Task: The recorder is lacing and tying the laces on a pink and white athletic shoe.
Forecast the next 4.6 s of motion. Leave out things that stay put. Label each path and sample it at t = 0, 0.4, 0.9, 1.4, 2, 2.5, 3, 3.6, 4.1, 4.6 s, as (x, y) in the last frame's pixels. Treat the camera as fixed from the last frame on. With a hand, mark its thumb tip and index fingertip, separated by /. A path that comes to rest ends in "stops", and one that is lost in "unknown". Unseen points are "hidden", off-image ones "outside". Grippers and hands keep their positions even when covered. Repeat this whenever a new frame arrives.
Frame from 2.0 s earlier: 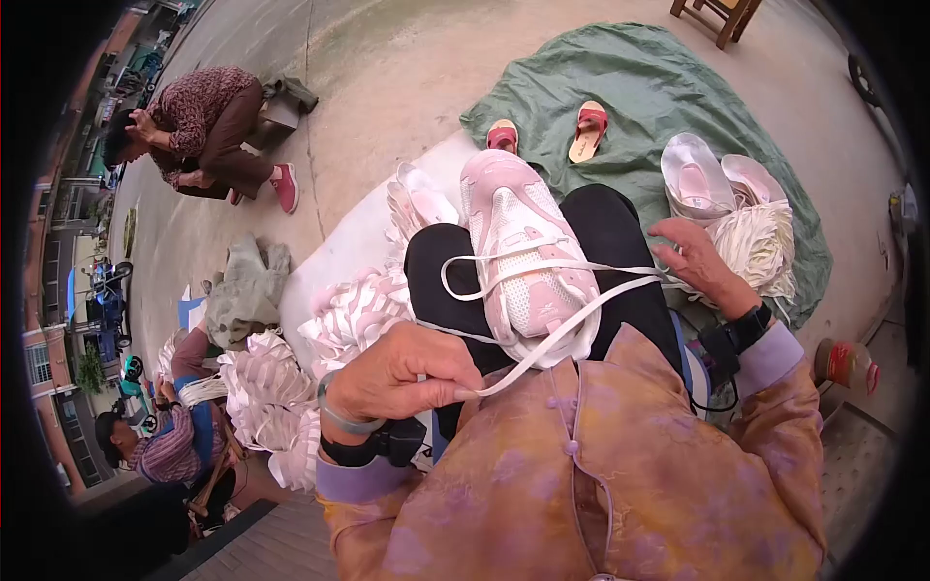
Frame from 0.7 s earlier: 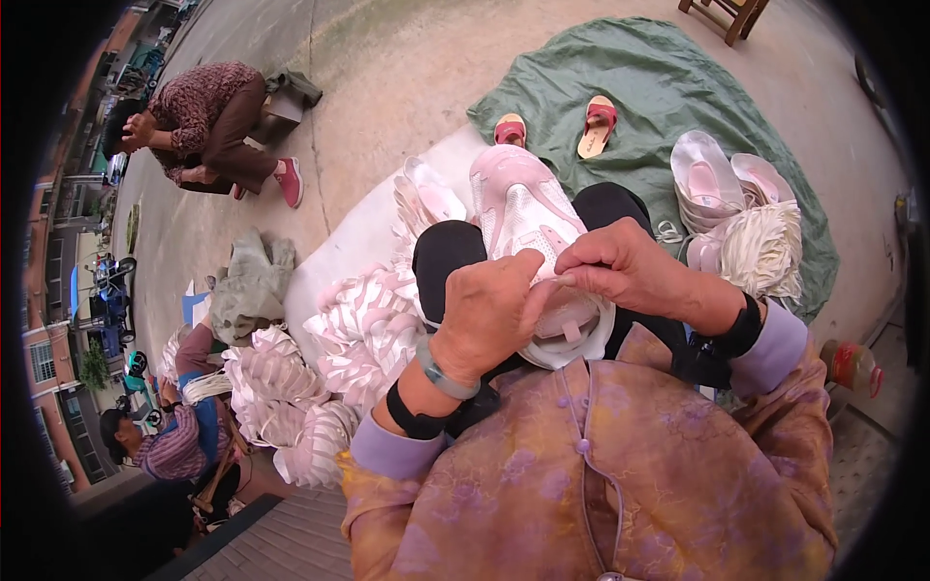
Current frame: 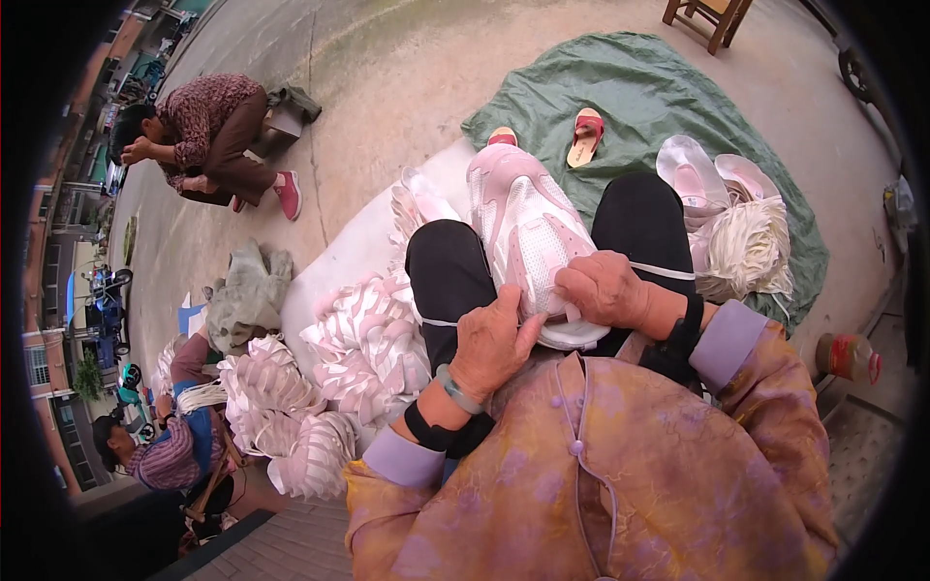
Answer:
pink and white athletic shoe: (530, 244) (529, 247) (537, 251) (532, 254) (533, 256) (532, 257) (533, 256) (533, 253) (520, 273) (529, 252)
white shoelace: (541, 228) (537, 229) (539, 230) (533, 230) (529, 232) (527, 233) (529, 237) (528, 231) (518, 252) (517, 240)
left hand: (539, 318)/(517, 298) (537, 324)/(517, 312) (528, 243)/(507, 241) (527, 241)/(509, 244) (524, 240)/(509, 242) (524, 240)/(508, 240) (523, 251)/(513, 235) (519, 240)/(515, 232) (508, 254)/(502, 258) (302, 340)/(298, 343)
right hand: (565, 294)/(566, 285) (563, 289)/(563, 282) (567, 223)/(562, 217) (556, 234)/(560, 231) (553, 236)/(557, 233) (550, 239)/(553, 235) (550, 226)/(551, 219) (542, 232)/(542, 226) (533, 255)/(533, 246) (577, 227)/(562, 207)

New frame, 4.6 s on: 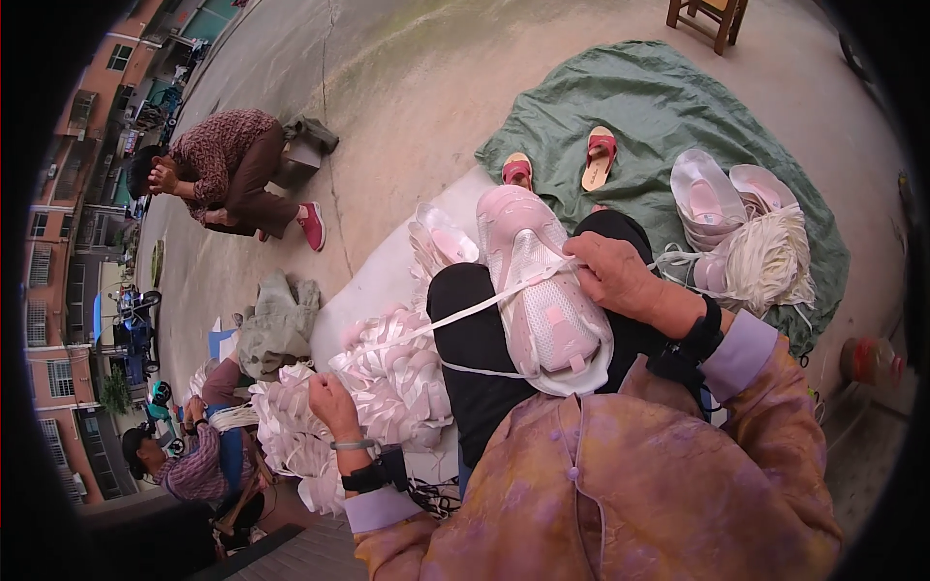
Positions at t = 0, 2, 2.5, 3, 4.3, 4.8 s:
white shoelace: (527, 282) (539, 268) (541, 283) (546, 278) (523, 288) (519, 278)
left hand: (328, 376)/(325, 377) (154, 331)/(159, 341) (536, 318)/(534, 316) (552, 313)/(552, 298) (508, 295)/(515, 297) (516, 284)/(515, 287)

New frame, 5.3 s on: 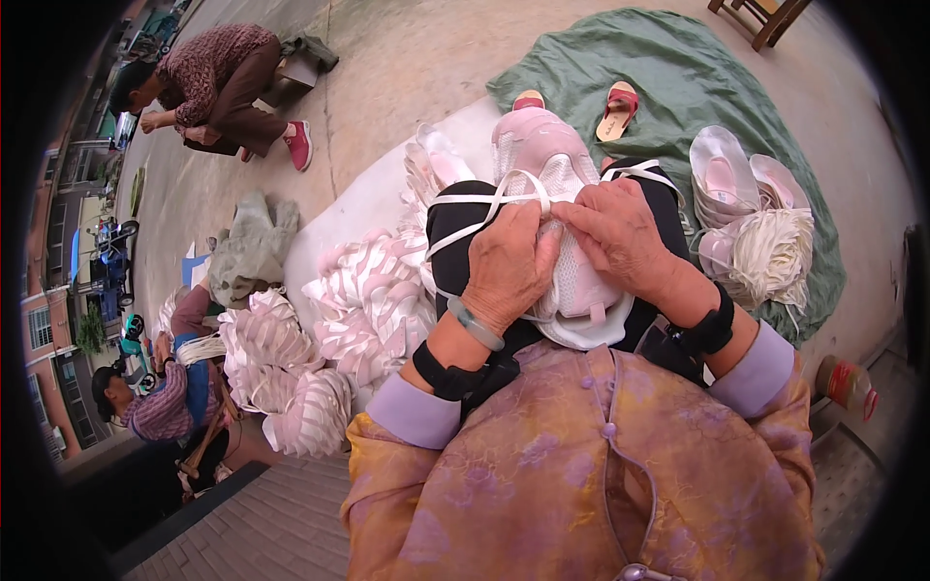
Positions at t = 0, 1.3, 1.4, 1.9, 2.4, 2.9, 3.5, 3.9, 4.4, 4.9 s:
pink and white athletic shoe: (557, 229) (555, 223) (555, 223) (566, 230) (562, 230) (560, 230) (560, 230) (556, 233) (611, 243) (639, 248)
white shoelace: (541, 200) (539, 210) (540, 208) (558, 219) (558, 211) (553, 212) (555, 217) (555, 221) (545, 228) (562, 222)
left hand: (551, 229)/(538, 213) (538, 234)/(555, 214) (536, 235)/(553, 215) (538, 233)/(532, 210) (541, 204)/(512, 176) (477, 164)/(454, 128) (493, 188)/(496, 181) (531, 230)/(525, 214) (684, 480)/(701, 450) unknown
right hand: (579, 233)/(558, 212) (557, 217)/(556, 199) (556, 219)/(553, 203) (654, 268)/(659, 271) (732, 309)/(737, 300) (630, 269)/(634, 239) (674, 281)/(683, 279) (773, 381)/(777, 374) (698, 336)/(701, 329) (582, 283)/(596, 220)

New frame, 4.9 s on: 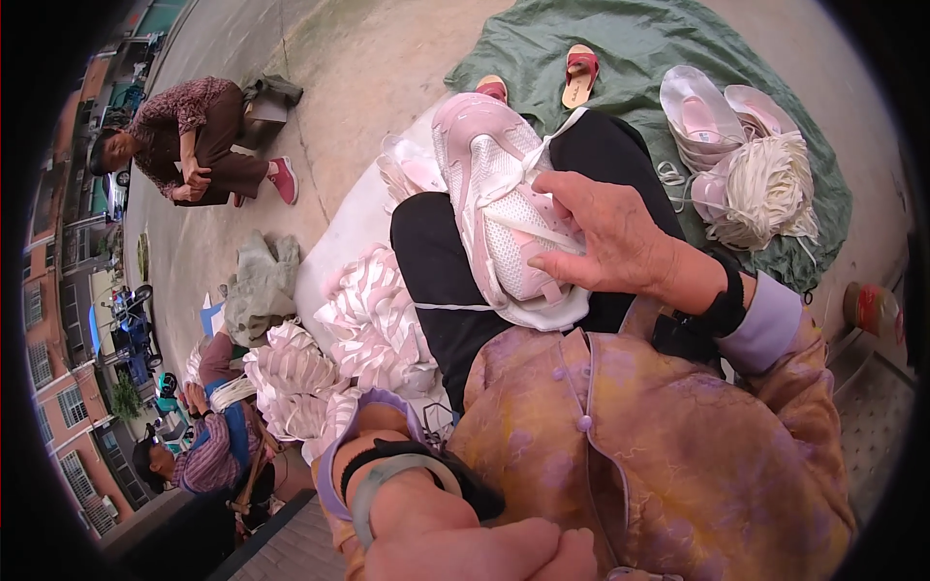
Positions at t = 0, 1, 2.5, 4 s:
white shoelace: (507, 200) (532, 180) (522, 201) (512, 188)
right hand: (543, 257)/(543, 190) (555, 207)/(556, 184) (556, 218)/(565, 178) (549, 123)/(553, 141)

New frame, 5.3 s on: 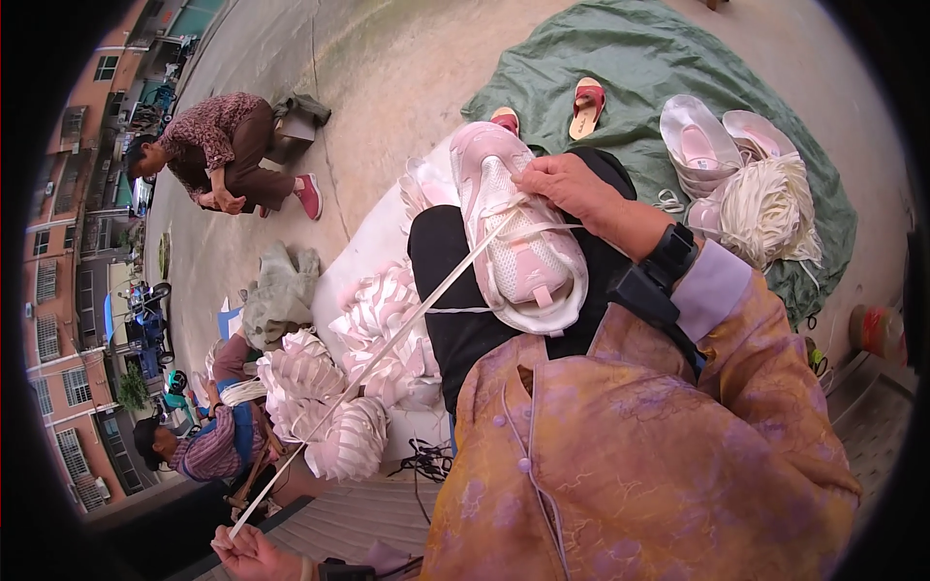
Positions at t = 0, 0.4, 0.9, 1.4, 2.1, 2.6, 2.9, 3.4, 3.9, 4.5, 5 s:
white shoelace: (509, 218) (512, 213) (504, 213) (469, 223) (452, 212) (458, 216) (462, 220) (556, 250) (552, 274) (551, 264) (550, 274)
left hand: (211, 536)/(226, 546) (189, 498)/(204, 498) (216, 309)/(208, 297) (306, 242)/(298, 224) (443, 219)/(433, 210) (460, 225)/(445, 213) (469, 229)/(452, 209) (548, 284)/(555, 287) (635, 392)/(640, 382) (617, 358)/(613, 351) (624, 412)/(632, 400)
right hand: (514, 180)/(519, 196) (559, 213)/(557, 202) unknown

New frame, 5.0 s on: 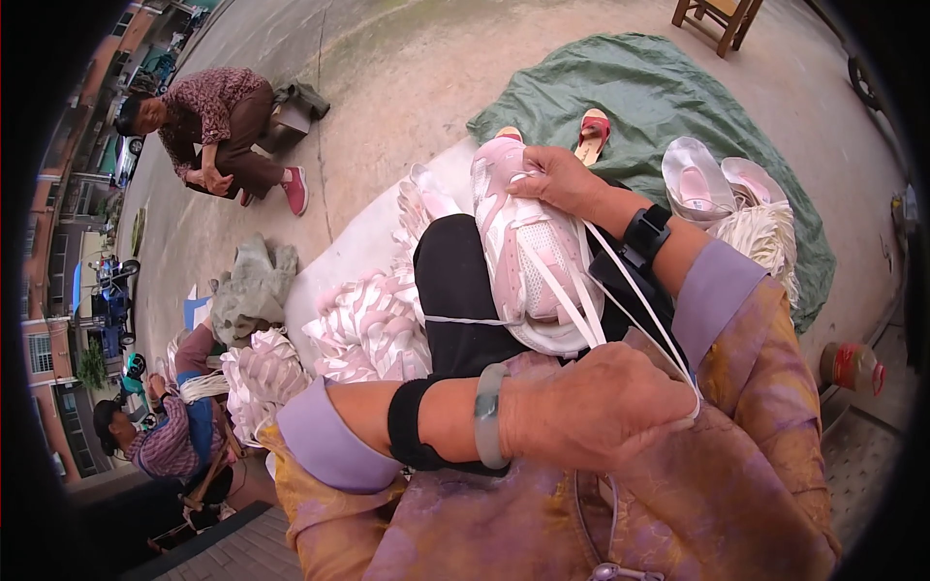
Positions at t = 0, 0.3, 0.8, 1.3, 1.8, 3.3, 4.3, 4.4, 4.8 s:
white shoelace: (574, 298) (569, 281) (569, 274) (569, 278) (569, 254) (583, 267) (532, 237) stops
left hand: (656, 430)/(665, 418) (655, 418)/(671, 402) (667, 417)/(665, 402) (665, 426)/(661, 414) (704, 381)/(723, 355) (511, 387)/(527, 381) (474, 288)/(474, 269) (443, 298)/(439, 289) (321, 332)/(323, 319)
right hand: (511, 192)/(528, 184) (562, 194)/(568, 212) (590, 245)/(588, 259) (587, 221)/(579, 220) (578, 277)/(561, 245) (768, 197)/(759, 187) (627, 246)/(627, 236) (684, 236)/(684, 228) (804, 244)/(803, 232)

